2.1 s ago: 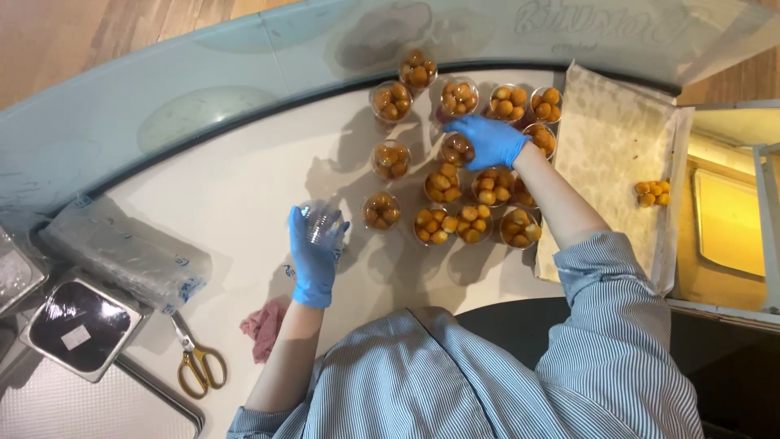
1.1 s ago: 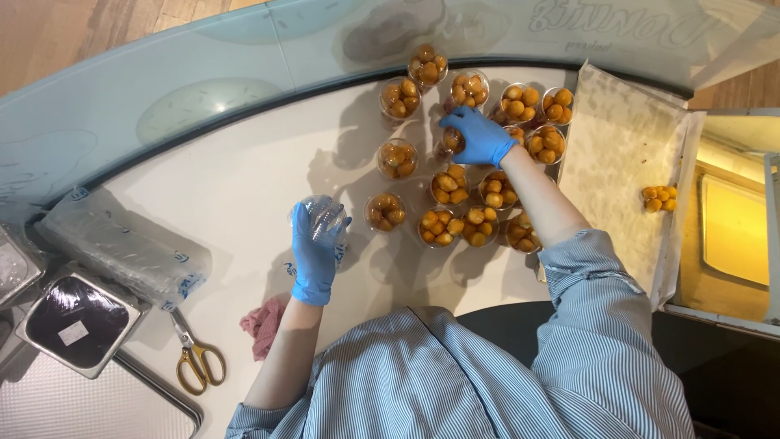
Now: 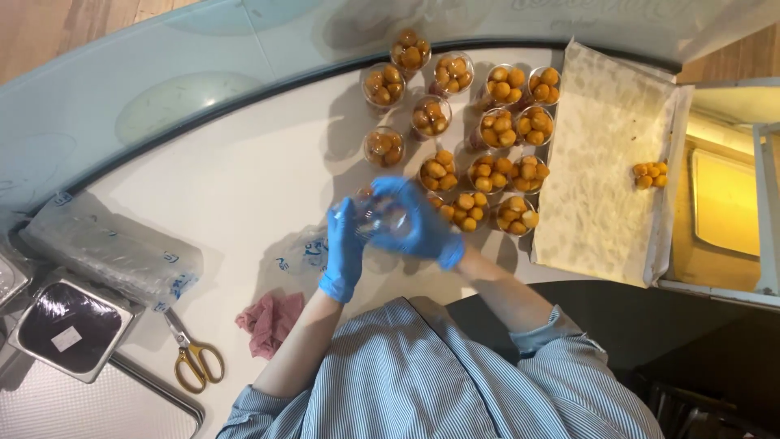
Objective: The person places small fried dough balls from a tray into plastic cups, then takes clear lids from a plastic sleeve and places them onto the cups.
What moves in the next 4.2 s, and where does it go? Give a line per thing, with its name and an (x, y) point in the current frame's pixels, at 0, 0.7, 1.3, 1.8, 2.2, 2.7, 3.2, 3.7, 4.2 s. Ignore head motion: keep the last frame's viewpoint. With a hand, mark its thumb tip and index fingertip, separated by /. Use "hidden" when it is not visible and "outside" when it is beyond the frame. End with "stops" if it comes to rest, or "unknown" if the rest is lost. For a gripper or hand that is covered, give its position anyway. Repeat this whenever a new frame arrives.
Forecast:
clear dome lid: (390, 219) (439, 164) (436, 162) (442, 152) (459, 148) (485, 137) stops
clear dome lid: hidden hidden hidden hidden hidden hidden (490, 265) (507, 228) (456, 164)
small stack of clear lids: (363, 217) (334, 216) (340, 214) (353, 214) (373, 211) (382, 217) (461, 252) (405, 232) (330, 244)
left hand: (348, 208)/(353, 203) (325, 209)/(316, 193) (336, 209)/(327, 197) (350, 206)/(347, 193) (369, 205)/(368, 193) (387, 213)/(382, 197) (470, 242)/(471, 235) (399, 218)/(401, 214) (318, 235)/(322, 223)
right hand: (376, 236)/(380, 182) (429, 184)/(429, 149) (419, 163)/(428, 152) (424, 149)/(431, 144) (431, 148)/(442, 141) (444, 148)/(453, 137) (461, 285)/(488, 240) (486, 250)/(523, 218) (446, 185)/(450, 142)

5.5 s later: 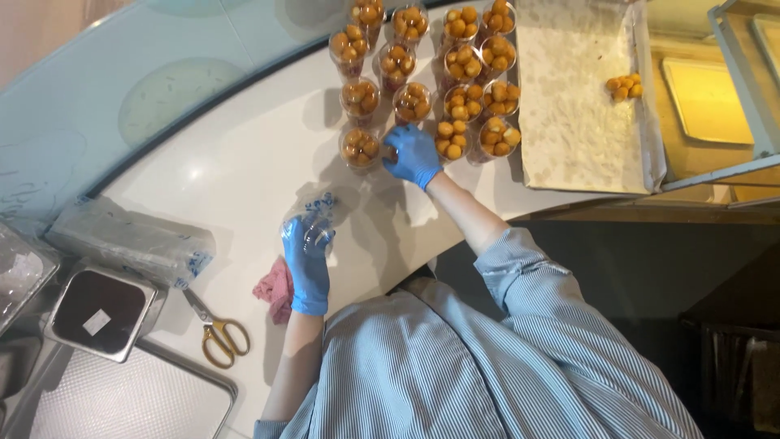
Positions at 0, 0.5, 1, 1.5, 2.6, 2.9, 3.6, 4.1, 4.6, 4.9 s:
clear dome lid: (399, 148) (410, 165) stops
clear dome lid: hidden (382, 229) (461, 32) (451, 45) (463, 20) stops
clear dome lid: hidden hidden (335, 193) (336, 178) (397, 132) (480, 13) (488, 33) (505, 26) stops
small stack of clear lids: (310, 232) (366, 225) hidden hidden hidden hidden hidden hidden hidden hidden
plastic sleeve of lids: (132, 244) (132, 244) (132, 244) (132, 244) (132, 244) (132, 244) (132, 244) (132, 244) (149, 250) (127, 253)
left hand: (297, 227)/(300, 215) (372, 216)/(367, 209) (312, 193)/(317, 178) (316, 182)/(316, 167) (389, 136)/(375, 126) (387, 119)/(378, 103) (351, 156)/(342, 143) (335, 186)/(326, 169) (207, 249)/(178, 272) (179, 235)/(123, 279)
right hand: (386, 160)/(387, 145) (373, 259)/(365, 203) (451, 54)/outside (442, 62)/(434, 23) (418, 143)/(393, 84) (460, 42)/outside (481, 56)/(475, 22) (489, 31)/(491, 18) outside (533, 113)/(537, 98)

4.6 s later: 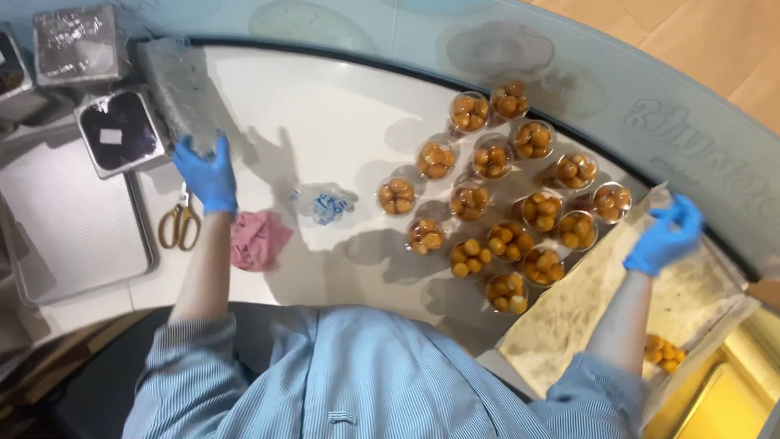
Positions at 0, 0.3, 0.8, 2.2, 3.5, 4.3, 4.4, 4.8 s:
plastic sleeve of lids: (185, 100) (179, 89) (329, 177) (280, 196) (256, 183) (258, 207) (259, 198) (271, 185)
left hand: (227, 138)/(192, 134) (227, 110)/(159, 102) (309, 223)/(288, 165) (304, 199)/(314, 189) (325, 184)/(312, 195) (293, 160)/(303, 159) (295, 199)/(306, 180) (295, 173)/(303, 169)
right hand: (669, 204)/(678, 194) (551, 275)/(564, 267) (328, 228)/(361, 205) (318, 207)/(324, 203) (322, 200)/(316, 203) (375, 210)/(353, 226) (370, 210)/(348, 223) (324, 197)/(329, 199)

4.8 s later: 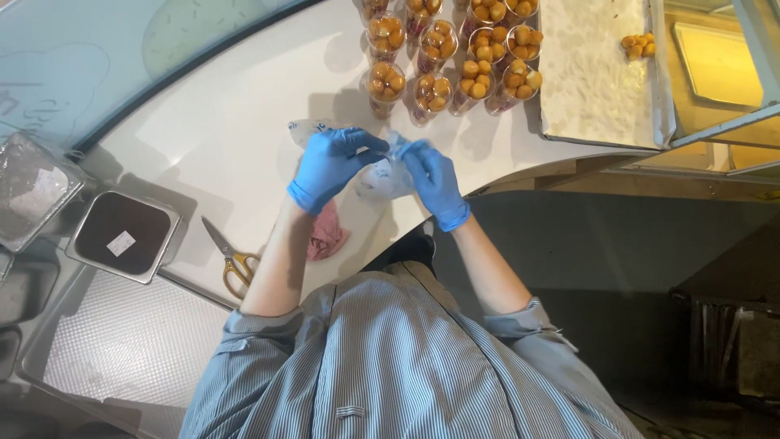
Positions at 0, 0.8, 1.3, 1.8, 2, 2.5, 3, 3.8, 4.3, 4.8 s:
plastic sleeve of lids: (385, 174) (384, 175) (399, 180) (351, 178) (342, 177) (319, 172) (330, 168) stops
stack of clear dome lids: hidden hidden hidden hidden (391, 190) (418, 169) (409, 157) (424, 193) (405, 165) (439, 153)
left hand: (379, 156)/(382, 147) (363, 193)/(369, 186) (395, 208)/(400, 163) (392, 215)/(404, 163) (373, 209)/(383, 157) (347, 196)/(343, 148) (425, 189)/(410, 128) (431, 214)/(423, 167) (415, 181)/(409, 141) (449, 170)/(431, 136)
right hand: (408, 158)/(407, 159) (396, 186)/(386, 177) (403, 187)/(411, 154) (397, 203)/(403, 177) (377, 204)/(387, 171) (407, 187)/(419, 155) (399, 196)/(415, 130) (484, 130)/(476, 115) (478, 139)/(476, 126) (475, 171)/(485, 122)

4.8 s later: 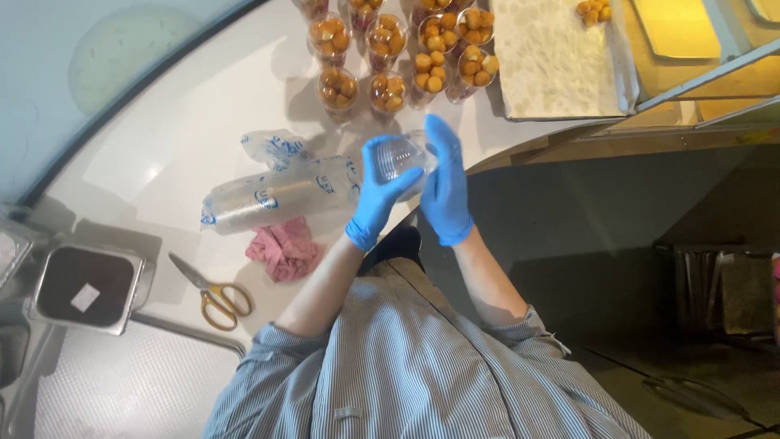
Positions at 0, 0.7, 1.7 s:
stack of clear dome lids: (399, 160) (414, 199) (348, 204)
clear dome lid: (424, 152) (445, 199) (427, 108)
left hand: (412, 175)/(389, 142) (419, 211)/(422, 168) (335, 215)/(337, 179)
right hand: (437, 173)/(438, 124) (437, 235)/(433, 155) (416, 127)/(412, 87)

